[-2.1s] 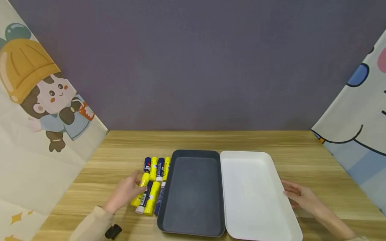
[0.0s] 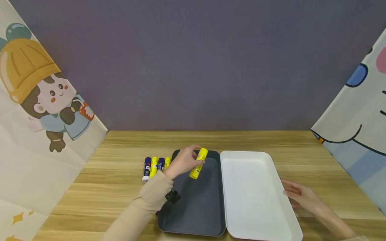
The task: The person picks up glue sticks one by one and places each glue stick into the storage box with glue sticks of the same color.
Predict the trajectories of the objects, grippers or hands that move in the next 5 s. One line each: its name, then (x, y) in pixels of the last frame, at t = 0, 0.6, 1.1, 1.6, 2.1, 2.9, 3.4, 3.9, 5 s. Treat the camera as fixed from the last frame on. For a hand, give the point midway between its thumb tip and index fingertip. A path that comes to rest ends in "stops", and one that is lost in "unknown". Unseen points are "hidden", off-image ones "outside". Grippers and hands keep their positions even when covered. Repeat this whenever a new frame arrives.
yellow glue stick: (198, 164) (214, 165) (226, 169) (233, 174) (236, 179) (235, 180) (236, 182) (227, 188) (227, 188)
left hand: (204, 156) (221, 158) (233, 163) (240, 169) (243, 177) (242, 178) (241, 172) (237, 167) (200, 173)

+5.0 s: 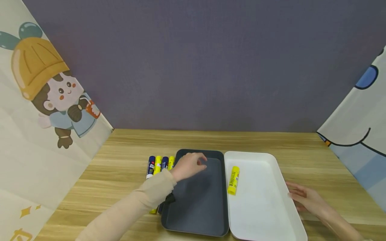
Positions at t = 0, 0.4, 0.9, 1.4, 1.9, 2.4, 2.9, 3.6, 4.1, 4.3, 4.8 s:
navy blue glue stick: (151, 168) (151, 168) (151, 168) (151, 168) (151, 168) (151, 168) (149, 168) (146, 166) (147, 165) (149, 163) (157, 162)
left hand: (208, 166) (195, 163) (177, 162) (165, 162) (157, 163) (151, 164) (149, 166) (146, 166) (147, 164) (149, 163) (158, 160)

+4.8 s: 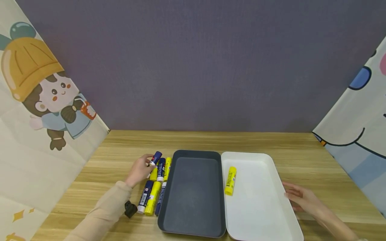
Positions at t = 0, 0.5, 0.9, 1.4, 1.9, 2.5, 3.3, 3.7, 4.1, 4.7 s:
navy blue glue stick: (153, 163) (171, 153) (179, 152) (188, 152) (191, 157) (197, 163) (205, 168) (205, 170) (206, 170) (207, 173)
left hand: (154, 161) (170, 154) (179, 152) (189, 152) (194, 155) (202, 161) (208, 168) (209, 169) stops
right hand: (287, 189) (287, 173) (287, 172) (287, 173) (288, 182) (287, 189) stops

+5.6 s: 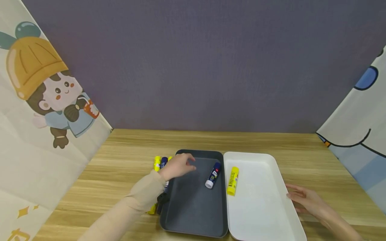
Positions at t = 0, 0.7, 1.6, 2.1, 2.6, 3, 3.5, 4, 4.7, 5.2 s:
navy blue glue stick: (140, 199) (140, 199) (140, 199) (140, 199) (139, 201) (138, 200) (139, 200) (137, 199) (140, 194) (152, 189)
left hand: (197, 166) (181, 169) (158, 180) (148, 184) (146, 189) (144, 192) (144, 192) (143, 190) (146, 185) (158, 180)
right hand: (289, 192) (290, 192) (289, 201) (289, 202) unknown

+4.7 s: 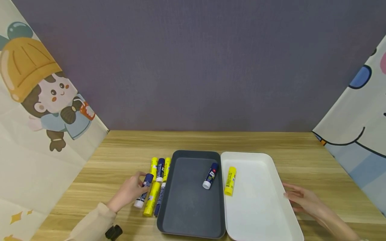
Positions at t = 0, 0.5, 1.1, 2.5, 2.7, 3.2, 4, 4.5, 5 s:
navy blue glue stick: (144, 191) (156, 185) (169, 180) (192, 170) (195, 168) (199, 169) stops
left hand: (148, 183) (160, 177) (173, 172) (195, 162) (199, 162) (203, 164) stops

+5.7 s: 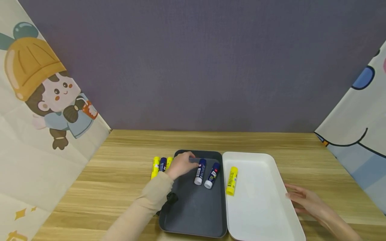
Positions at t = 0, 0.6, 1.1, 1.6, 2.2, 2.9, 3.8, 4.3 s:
yellow glue stick: (156, 169) (156, 169) (156, 169) (156, 169) (156, 169) (148, 173) stops
left hand: (198, 162) (187, 161) (175, 164) (165, 165) (156, 164) (153, 167) stops

